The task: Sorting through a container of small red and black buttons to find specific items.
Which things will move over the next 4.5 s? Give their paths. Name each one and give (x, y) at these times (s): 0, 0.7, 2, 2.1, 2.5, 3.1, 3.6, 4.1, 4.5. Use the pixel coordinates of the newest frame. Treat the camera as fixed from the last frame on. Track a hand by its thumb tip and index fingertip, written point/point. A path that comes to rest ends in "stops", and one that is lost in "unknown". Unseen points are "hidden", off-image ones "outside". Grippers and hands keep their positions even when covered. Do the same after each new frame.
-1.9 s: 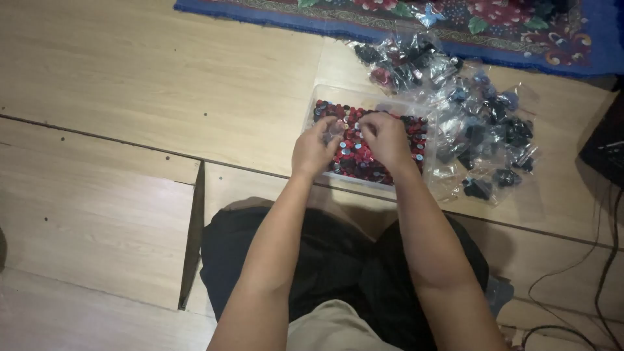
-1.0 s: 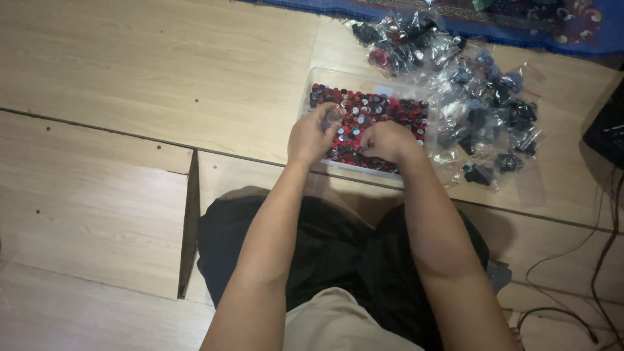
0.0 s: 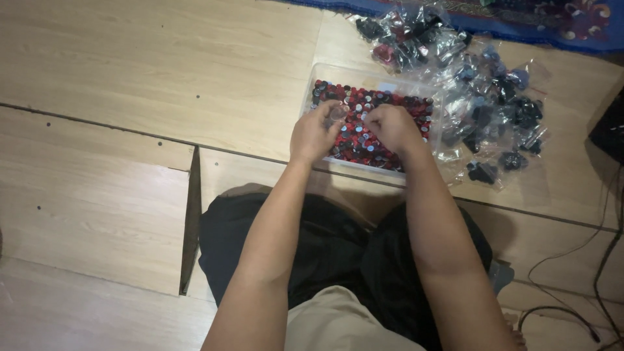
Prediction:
right hand: (370, 125)/(364, 124) (370, 136)/(364, 131) (361, 142)/(359, 139) (363, 142)/(358, 139) (376, 127)/(376, 124) (370, 117)/(363, 109) (377, 133)/(372, 132) (376, 132)/(372, 129) (368, 121)/(363, 116)

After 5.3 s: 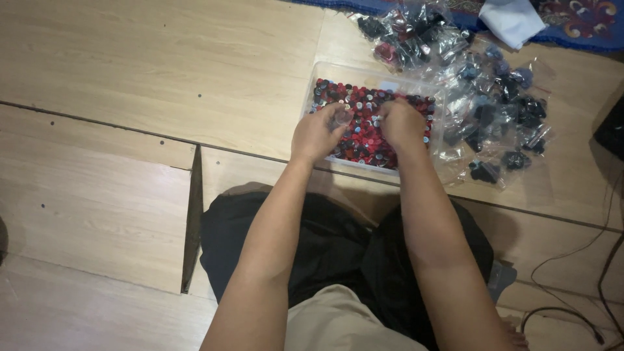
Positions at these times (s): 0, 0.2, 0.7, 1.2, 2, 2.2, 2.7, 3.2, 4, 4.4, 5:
right hand: (383, 123)/(379, 115) (377, 112)/(367, 97) (403, 119)/(391, 125) (381, 135)/(371, 135) (372, 104)/(360, 97) (373, 110)/(362, 105) (368, 118)/(366, 115) (379, 121)/(374, 112) (374, 125)/(367, 120) (367, 127)/(360, 124) (386, 112)/(382, 113)

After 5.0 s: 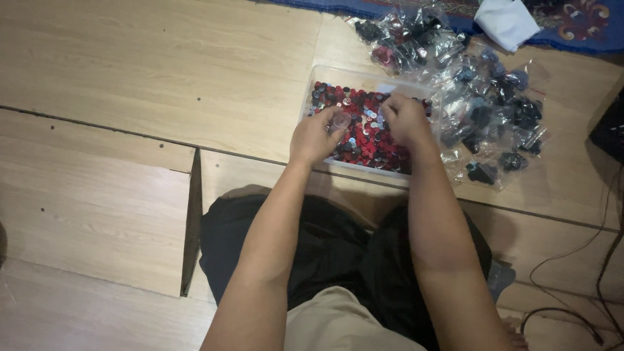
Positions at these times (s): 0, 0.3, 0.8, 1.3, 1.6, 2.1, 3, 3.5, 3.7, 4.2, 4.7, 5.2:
right hand: (383, 114)/(380, 116) (392, 116)/(387, 116) (349, 117)/(343, 116) (387, 113)/(383, 107) (386, 125)/(375, 119) (372, 117)/(370, 116) (351, 118)/(342, 111) (382, 103)/(370, 101) (392, 109)/(385, 108) (385, 122)/(381, 122) (377, 115)/(374, 114) (355, 113)/(346, 105)

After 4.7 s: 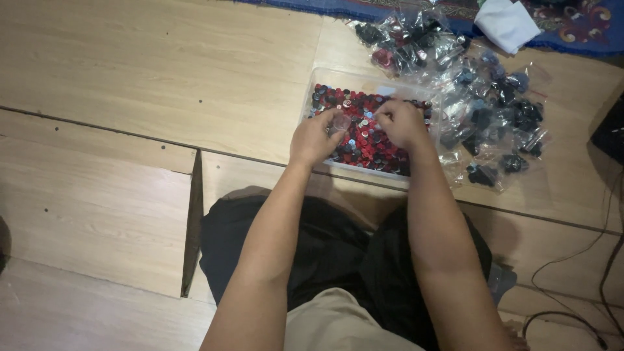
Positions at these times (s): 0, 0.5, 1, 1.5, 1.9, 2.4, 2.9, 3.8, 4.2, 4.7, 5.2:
right hand: (377, 117)/(374, 115) (355, 115)/(346, 107) (374, 131)/(370, 124) (387, 120)/(382, 113) (389, 124)/(384, 123) (389, 129)/(380, 127) (385, 123)/(380, 122) (395, 126)/(385, 118) (384, 121)/(378, 118) (354, 113)/(351, 111) (346, 113)/(344, 111)

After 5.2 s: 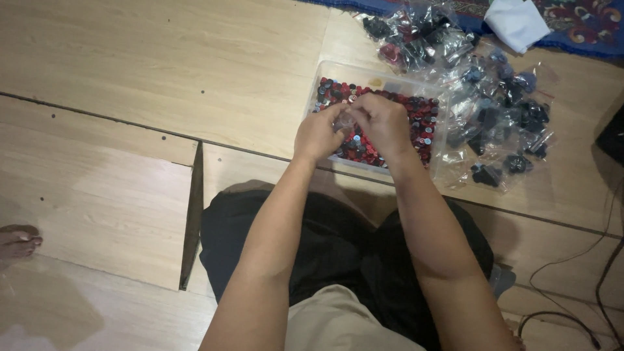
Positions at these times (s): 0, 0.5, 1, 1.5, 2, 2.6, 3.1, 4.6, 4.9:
small clear plastic bag: (343, 120) (339, 108) (339, 107) (340, 110) (340, 111) (340, 114) (339, 114) (347, 123) (345, 122)
left hand: (343, 132)/(347, 109) (340, 116)/(341, 99) (339, 114)/(336, 97) (341, 119)/(342, 104) (343, 121)/(344, 103) (343, 123)/(343, 104) (344, 124)/(343, 105) (347, 127)/(350, 114) (345, 122)/(351, 112)
right hand: (351, 110)/(350, 107) (360, 133)/(354, 130) (344, 137)/(348, 136) (389, 122)/(386, 115) (383, 125)/(380, 118) (386, 120)/(382, 114) (392, 117)/(390, 109) (356, 122)/(348, 119) (374, 112)/(370, 104)

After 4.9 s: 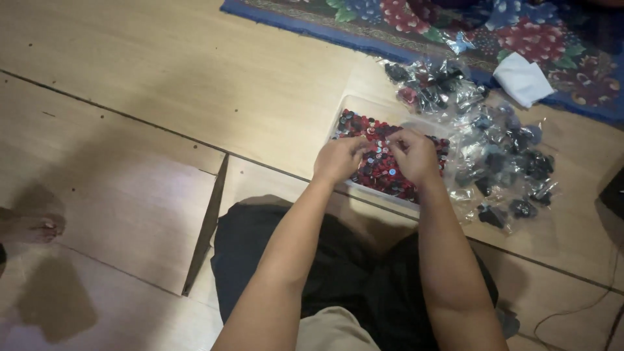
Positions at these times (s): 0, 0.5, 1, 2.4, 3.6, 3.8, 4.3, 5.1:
right hand: (390, 146)/(387, 139) (377, 173)/(370, 160) (417, 168)/(408, 167) (425, 159)/(411, 150) (384, 163)/(379, 160) (392, 156)/(388, 153) stops

